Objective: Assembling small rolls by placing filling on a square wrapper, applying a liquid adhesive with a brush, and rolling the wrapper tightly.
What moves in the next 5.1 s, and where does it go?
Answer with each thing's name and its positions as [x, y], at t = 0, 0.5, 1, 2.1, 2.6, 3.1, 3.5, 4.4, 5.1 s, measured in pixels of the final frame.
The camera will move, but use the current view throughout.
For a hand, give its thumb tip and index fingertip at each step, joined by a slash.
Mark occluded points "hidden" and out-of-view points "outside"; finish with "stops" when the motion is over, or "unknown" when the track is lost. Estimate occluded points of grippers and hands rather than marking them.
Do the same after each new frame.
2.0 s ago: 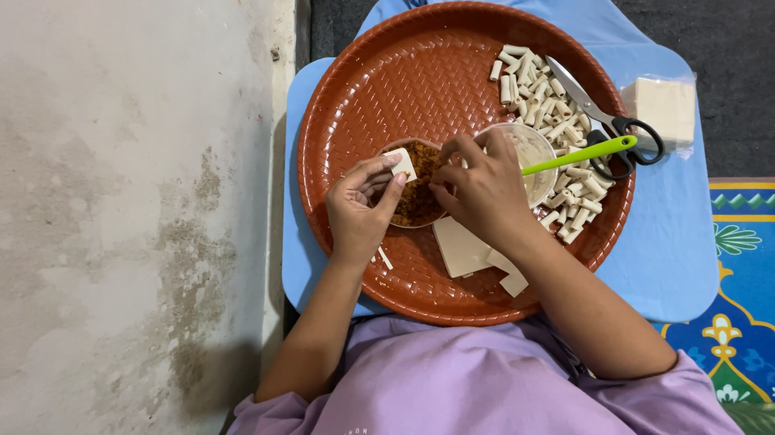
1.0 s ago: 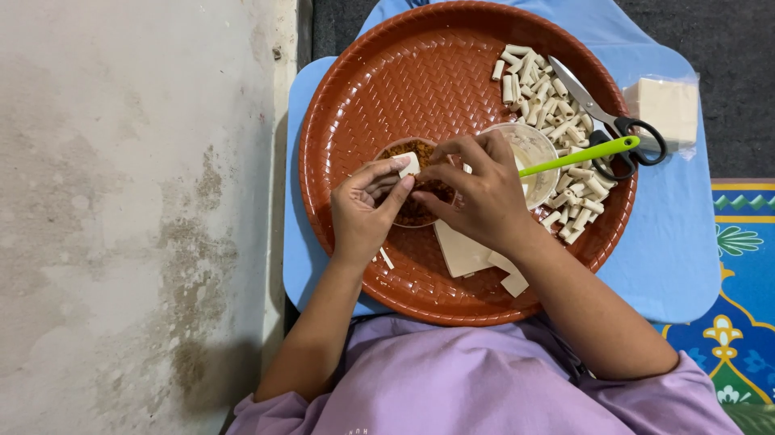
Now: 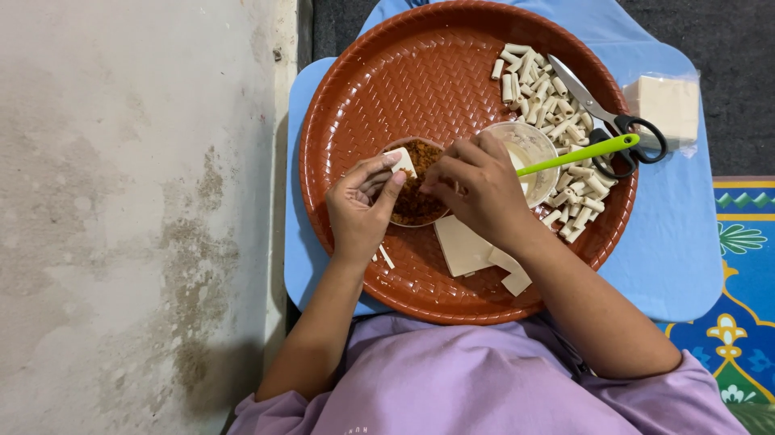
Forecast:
small cream pastry wrapper: [402, 162] [402, 163] [412, 166] [411, 168] [411, 167] [417, 176] stops
left hand: [403, 172]/[396, 159] [404, 173]/[397, 159] [416, 182]/[411, 167] [413, 182]/[407, 165] [414, 182]/[408, 165] [421, 187]/[417, 175] [413, 180]/[410, 170] stops

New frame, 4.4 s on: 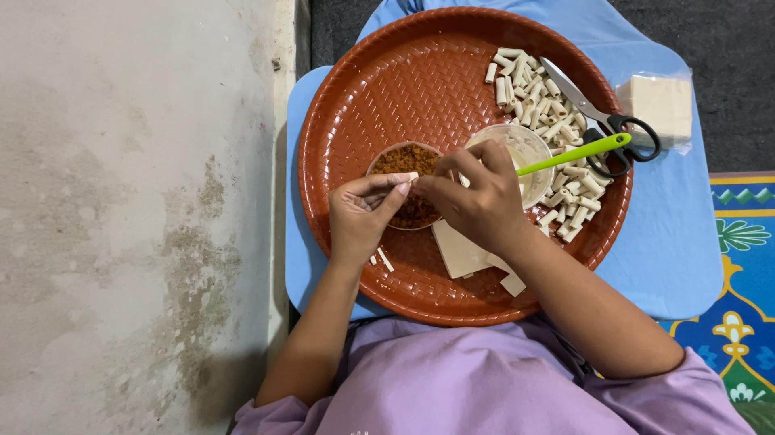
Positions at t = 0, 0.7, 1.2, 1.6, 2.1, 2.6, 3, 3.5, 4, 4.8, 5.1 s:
left hand: [407, 186]/[404, 177] [404, 183]/[404, 172] [412, 188]/[410, 169] [410, 186]/[409, 171] [398, 181]/[399, 167] [411, 188]/[410, 175] [399, 183]/[401, 169] [398, 180]/[394, 163] [402, 185]/[394, 162] [405, 187]/[396, 160] [400, 186]/[389, 154]

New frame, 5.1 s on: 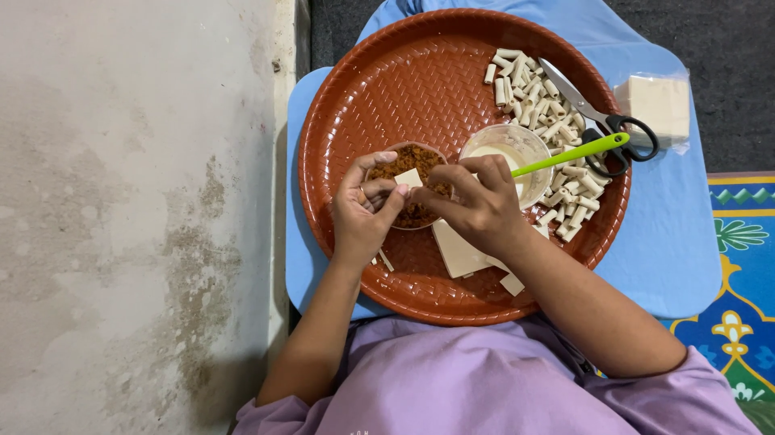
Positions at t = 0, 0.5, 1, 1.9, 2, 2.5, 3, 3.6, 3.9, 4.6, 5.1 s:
small cream pastry wrapper: [408, 180] [406, 180] [408, 180] [413, 183] [402, 177] [392, 171] stops
left hand: [400, 186]/[389, 154] [401, 186]/[389, 157] [402, 182]/[390, 153] [408, 181]/[391, 146] [393, 174]/[374, 143] [386, 172]/[362, 146] [392, 174]/[365, 146] stops
right hand: [421, 182]/[431, 195] [417, 178]/[433, 192] [416, 182]/[433, 194] [424, 170]/[426, 168] [433, 164]/[441, 170] [438, 177]/[425, 184] [424, 176]/[422, 174] [419, 184]/[415, 177] [425, 187]/[418, 180] [426, 180]/[418, 168] [428, 183]/[417, 174]

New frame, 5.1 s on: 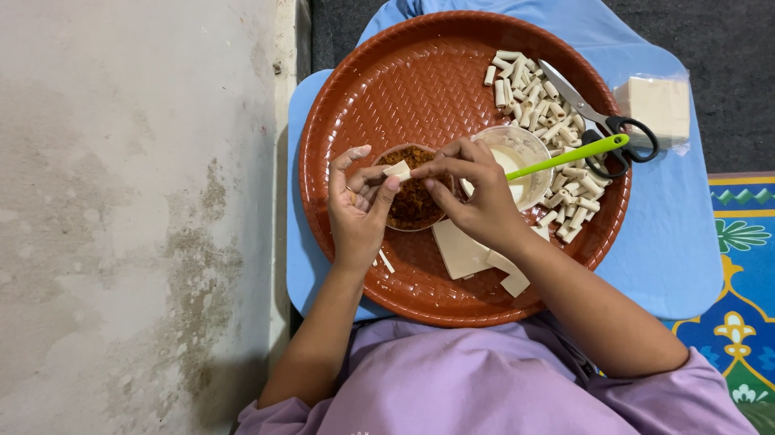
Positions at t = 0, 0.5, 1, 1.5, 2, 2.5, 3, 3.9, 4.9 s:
small cream pastry wrapper: [397, 172] [399, 171] [406, 176] [414, 180] [422, 185] [472, 162] stops
green silicone brush: [562, 158] [562, 158] [562, 158] [562, 158] [562, 158] [546, 165] [589, 186] [578, 201] [587, 191]
left hand: [395, 178]/[364, 150] [397, 181]/[366, 152] [409, 199]/[367, 146] [416, 198]/[360, 144] [420, 195]/[378, 142] [473, 178]/[459, 155] [479, 181]/[465, 164] stops
right hand: [428, 184]/[417, 175] [427, 180]/[422, 163] [412, 192]/[402, 183] [409, 192]/[409, 181] [560, 108]/[641, 72] [559, 158]/[573, 130] [621, 197]/[621, 192] [597, 203]/[603, 203] [628, 209]/[628, 199]

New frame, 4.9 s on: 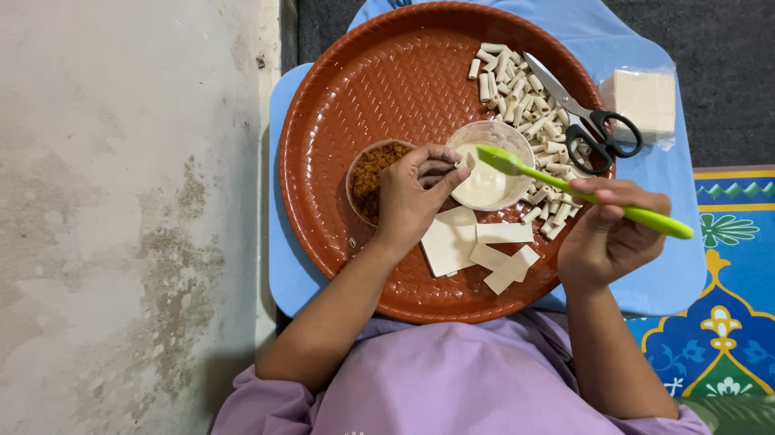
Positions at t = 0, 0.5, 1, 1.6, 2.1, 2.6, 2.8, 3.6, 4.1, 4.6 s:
small cream pastry wrapper: [466, 160] [465, 162] [464, 161] [465, 170] [467, 178] [468, 174] [470, 173] [470, 173] [472, 173] [466, 171]
green silicone brush: [572, 187] [559, 190] [553, 182] [543, 161] stops
left hand: [466, 177]/[455, 161] [465, 179]/[457, 161] [463, 177]/[455, 161] [461, 176]/[462, 167] [469, 178]/[447, 164] [469, 178]/[447, 148] [471, 178]/[448, 147] [470, 174]/[440, 148] [477, 179]/[443, 140] [472, 176]/[437, 145]
right hand: [612, 206]/[613, 196] [584, 197]/[588, 196] [565, 177]/[572, 176] [552, 168]/[641, 127] [480, 178]/[477, 177] [481, 175]/[482, 177] [484, 174]/[484, 176] [485, 175]/[484, 179] [488, 177]/[488, 177] [474, 184]/[485, 171]

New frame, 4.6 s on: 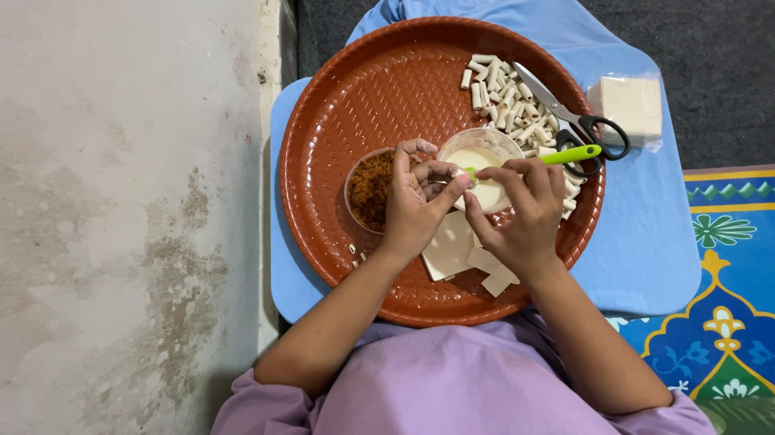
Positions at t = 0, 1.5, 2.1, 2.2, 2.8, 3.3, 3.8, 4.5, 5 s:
small cream pastry wrapper: [460, 174] [472, 183] [468, 183] [469, 183] [473, 184] [474, 186] [540, 118] hidden hidden
left hand: [466, 179]/[432, 150] [469, 182]/[444, 151] [459, 176]/[435, 145] [460, 176]/[436, 145] [469, 181]/[443, 149] [471, 182]/[452, 153] [444, 172]/[423, 136] [445, 220]/[473, 169] [427, 256]/[470, 205]
right hand: [469, 187]/[479, 174] [473, 185]/[479, 182] [472, 191]/[479, 177] [475, 189]/[489, 165] [473, 189]/[494, 161] [476, 188]/[497, 160] [559, 128]/[583, 69] [535, 198]/[502, 174] [560, 234]/[511, 197]

